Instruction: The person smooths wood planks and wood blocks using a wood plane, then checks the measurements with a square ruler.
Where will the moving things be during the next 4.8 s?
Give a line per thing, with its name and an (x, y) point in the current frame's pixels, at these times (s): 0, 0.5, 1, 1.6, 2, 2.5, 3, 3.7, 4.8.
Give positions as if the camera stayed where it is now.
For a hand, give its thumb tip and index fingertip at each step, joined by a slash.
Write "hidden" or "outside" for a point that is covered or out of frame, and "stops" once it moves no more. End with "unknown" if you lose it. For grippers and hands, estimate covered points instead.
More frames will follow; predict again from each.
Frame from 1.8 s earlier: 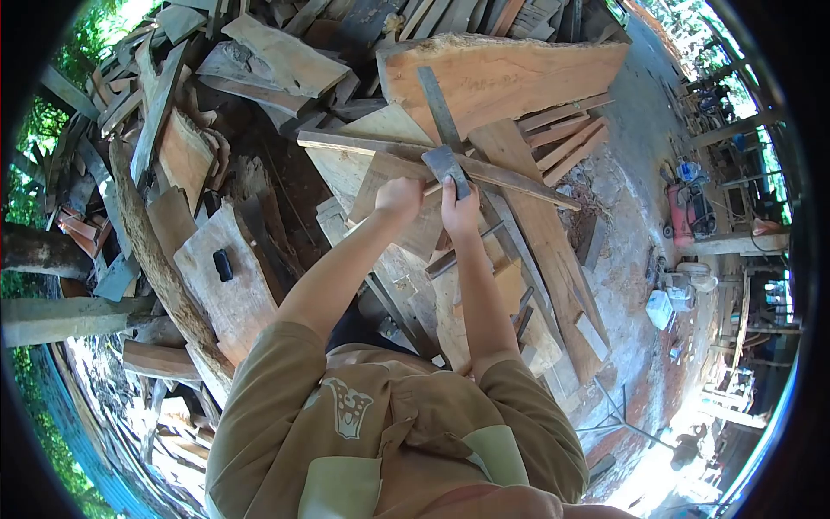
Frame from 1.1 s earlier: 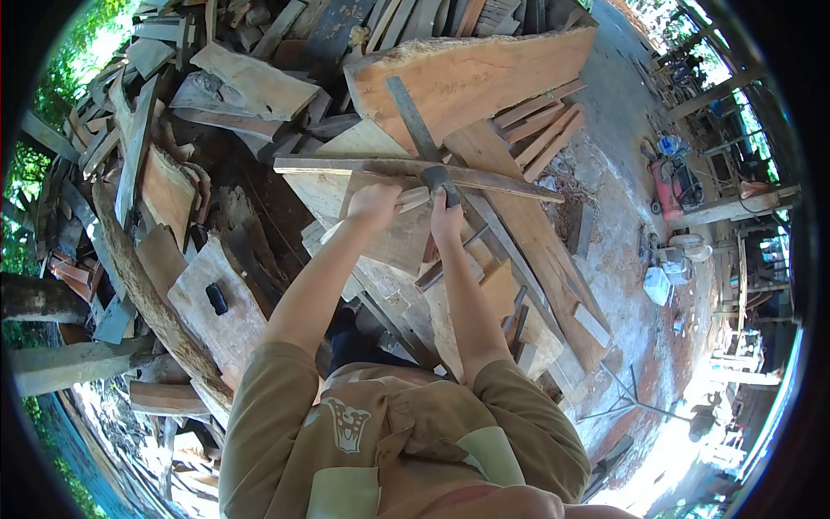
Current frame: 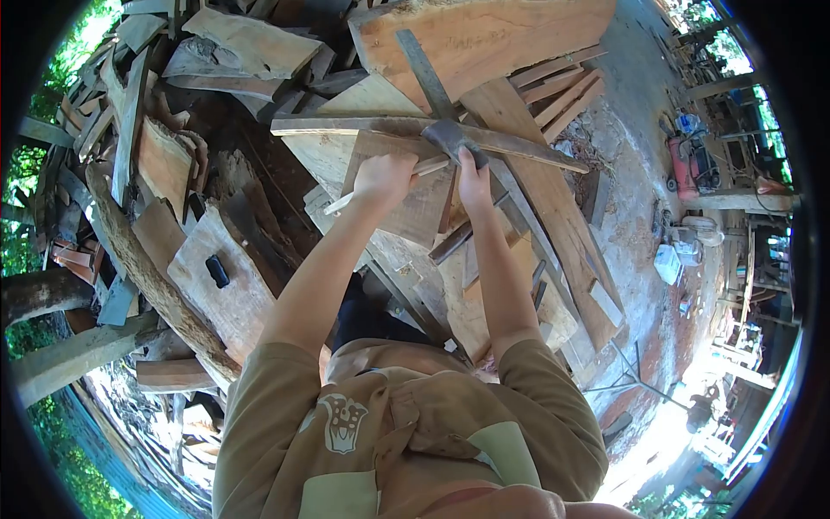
curved flat wooden piece: (423, 167) (420, 166) (423, 168) (424, 169) (422, 168) (422, 171) (421, 160) (419, 154) (399, 144)
dark folded sandpaper: (453, 141) (453, 145) (454, 140) (458, 145) (447, 141) (438, 144) (456, 124) (463, 128) (436, 121)
left hand: (413, 177)/(404, 172) (416, 176)/(407, 169) (416, 180)/(406, 175) (419, 181)/(406, 177) (415, 180)/(405, 176) (416, 180)/(407, 175) (410, 168)/(403, 167) (407, 155)/(401, 154) (401, 158)/(383, 150)
right hand: (460, 147)/(456, 148) (461, 152)/(457, 152) (461, 148)/(451, 148) (470, 152)/(462, 155) (455, 154)/(447, 153) (438, 159)/(433, 156) (455, 138)/(448, 142) (455, 138)/(446, 144) (425, 127)/(423, 138)

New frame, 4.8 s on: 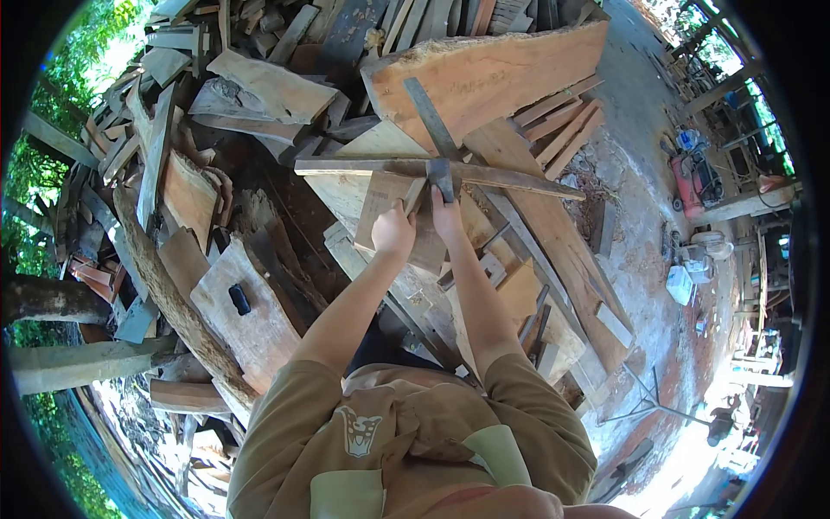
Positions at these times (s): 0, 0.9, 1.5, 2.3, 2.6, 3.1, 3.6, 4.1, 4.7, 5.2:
curved flat wooden piece: (411, 201) (410, 184) (403, 175) (405, 157) (410, 156) (406, 155) (408, 157) (416, 153) (403, 175) (421, 177)
dark folded sandpaper: (442, 179) (439, 158) (418, 145) (428, 129) (433, 133) (429, 129) (429, 129) (437, 140) (458, 158) (500, 193)
left hand: (413, 213)/(399, 206) (412, 199)/(397, 193) (404, 186)/(396, 189) (403, 171)/(393, 171) (409, 173)/(397, 173) (406, 167)/(395, 171) (406, 169)/(399, 164) (413, 171)/(403, 165) (399, 157)/(392, 161) (429, 151)/(412, 154)
right hand: (433, 185)/(432, 194) (431, 170)/(431, 183) (412, 161)/(414, 164) (422, 136)/(422, 153) (429, 136)/(429, 152) (426, 135)/(423, 152) (421, 138)/(420, 150) (430, 147)/(429, 164) (457, 162)/(452, 174) (511, 194)/(501, 197)

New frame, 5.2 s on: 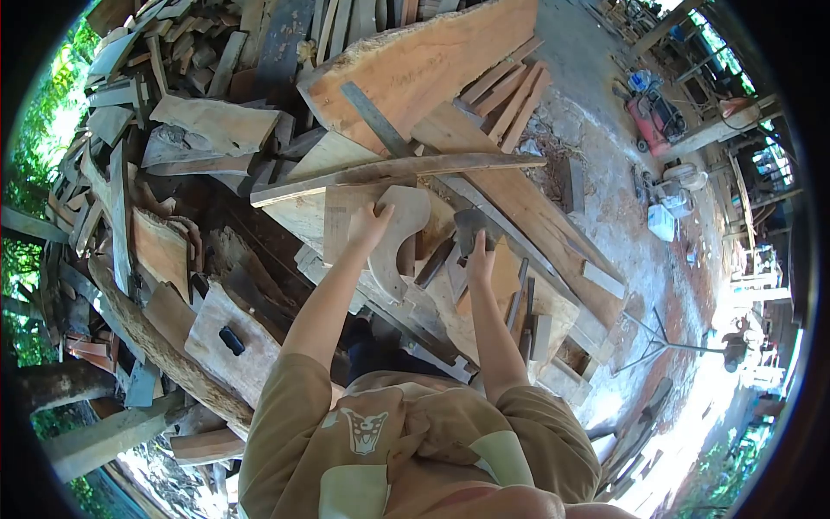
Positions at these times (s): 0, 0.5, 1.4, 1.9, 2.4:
curved flat wooden piece: (393, 234) (408, 216) (406, 205) (410, 199) (416, 217)
dark folded sandpaper: (471, 230) (437, 186) (431, 189) (436, 180) (434, 203)
left hand: (395, 209)/(378, 209) (417, 228)/(386, 187) (417, 217)/(392, 176) (416, 216)/(396, 172) (416, 209)/(408, 178)
right hand: (481, 231)/(471, 231) (431, 198)/(436, 202) (419, 202)/(423, 186) (421, 192)/(429, 180) (431, 214)/(430, 229)

